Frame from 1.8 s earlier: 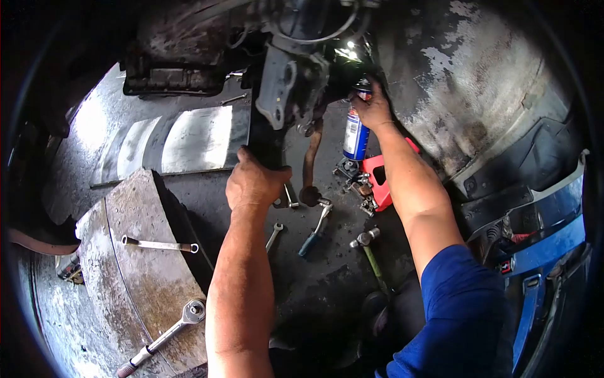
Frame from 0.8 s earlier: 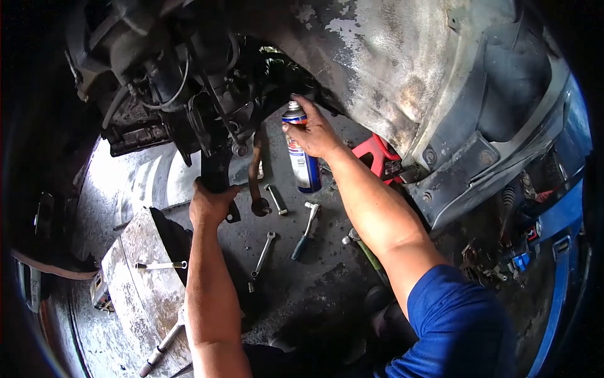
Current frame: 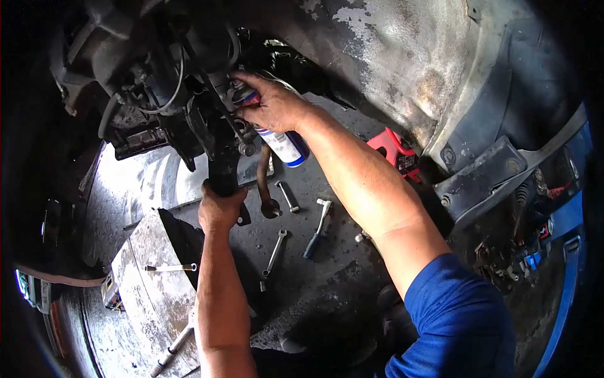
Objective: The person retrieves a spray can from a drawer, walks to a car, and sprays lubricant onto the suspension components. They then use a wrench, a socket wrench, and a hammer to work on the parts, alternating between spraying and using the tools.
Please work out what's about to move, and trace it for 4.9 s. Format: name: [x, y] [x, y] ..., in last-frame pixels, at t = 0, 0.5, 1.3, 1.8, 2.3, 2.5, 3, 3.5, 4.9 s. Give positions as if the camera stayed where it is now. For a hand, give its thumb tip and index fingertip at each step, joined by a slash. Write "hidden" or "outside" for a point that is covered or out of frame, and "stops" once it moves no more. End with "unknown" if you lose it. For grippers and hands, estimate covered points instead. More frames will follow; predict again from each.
blue and white spray can: [272, 129] [281, 135] [284, 136] [284, 134] [281, 133] [283, 133] [318, 157] [307, 247] [315, 257]
ratchet wrench with teal handle: [319, 229] [319, 229] [319, 229] [319, 229] [319, 229] [319, 229] [319, 229] [319, 229] [301, 184]
right hand: [240, 114]/[234, 74] [246, 124]/[246, 82] [248, 127]/[241, 87] [248, 127]/[244, 86] [250, 127]/[245, 84] [251, 128]/[247, 87] [302, 135]/[319, 106] [303, 249]/[288, 221] [295, 190]/[296, 165]

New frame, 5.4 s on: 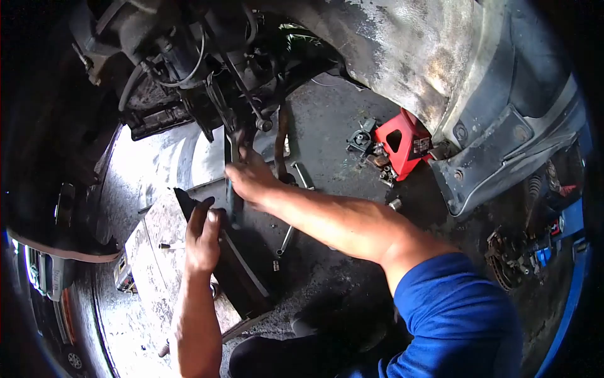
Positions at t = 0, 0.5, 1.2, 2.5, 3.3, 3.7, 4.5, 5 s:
ratchet wrench with teal handle: [232, 170] [227, 127] [229, 135] [207, 117] [213, 108] [215, 131] stops
left hand: [216, 209]/[212, 199] [204, 154]/[206, 151] [219, 163]/[213, 155] [173, 122]/[169, 128] [185, 112]/[198, 96] [204, 127]/[206, 115] [197, 121]/[204, 106] [199, 121]/[206, 104]
right hand: [230, 164]/[228, 160] [215, 121]/[226, 97] [221, 117]/[221, 103] [210, 113]/[206, 105] [224, 133]/[222, 131] [259, 118]/[261, 118] [278, 120]/[280, 121] [300, 137]/[303, 136]

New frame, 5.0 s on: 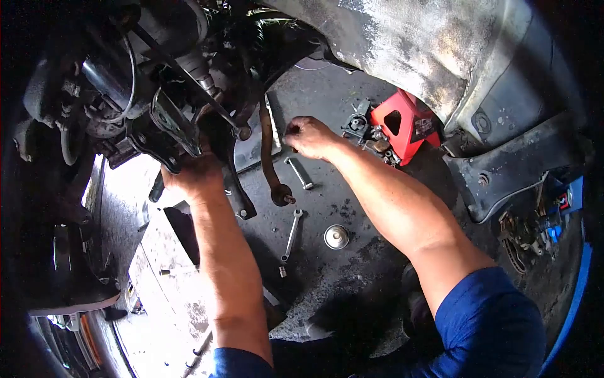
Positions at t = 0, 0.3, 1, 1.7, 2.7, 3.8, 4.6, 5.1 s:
blue and white spray can: [336, 237] [336, 237] [336, 237] [336, 238] [260, 107] [247, 89] [249, 90] [236, 91]
ratchet wrench with teal handle: [182, 153] [190, 156] [171, 142] [175, 161] [214, 212] stops
left hand: [164, 146]/[168, 123] [174, 150]/[180, 122] [181, 123]/[170, 111] [151, 155]/[164, 134] [206, 193]/[207, 199] stops
right hand: [287, 138]/[291, 135] [298, 163]/[302, 160] [345, 201]/[334, 193] [335, 248]/[337, 213] [244, 96]/[228, 42] [225, 91]/[199, 58] [228, 87]/[198, 60] [227, 97]/[195, 72]

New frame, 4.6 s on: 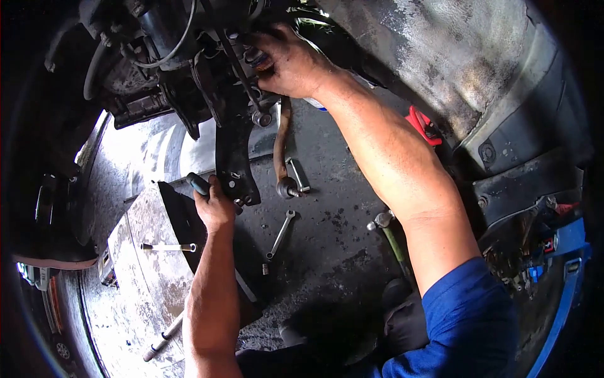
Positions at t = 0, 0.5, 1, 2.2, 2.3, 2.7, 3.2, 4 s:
blue and white spray can: [286, 77] [274, 75] [273, 73] [273, 72] [273, 72] [273, 71] [275, 70] [318, 222]
right hand: [262, 71]/[243, 37] [259, 80]/[237, 46] [261, 82]/[242, 49] [264, 75]/[247, 48] [264, 75]/[247, 48] [264, 74]/[247, 47] [266, 73]/[247, 37] [310, 221]/[297, 191]

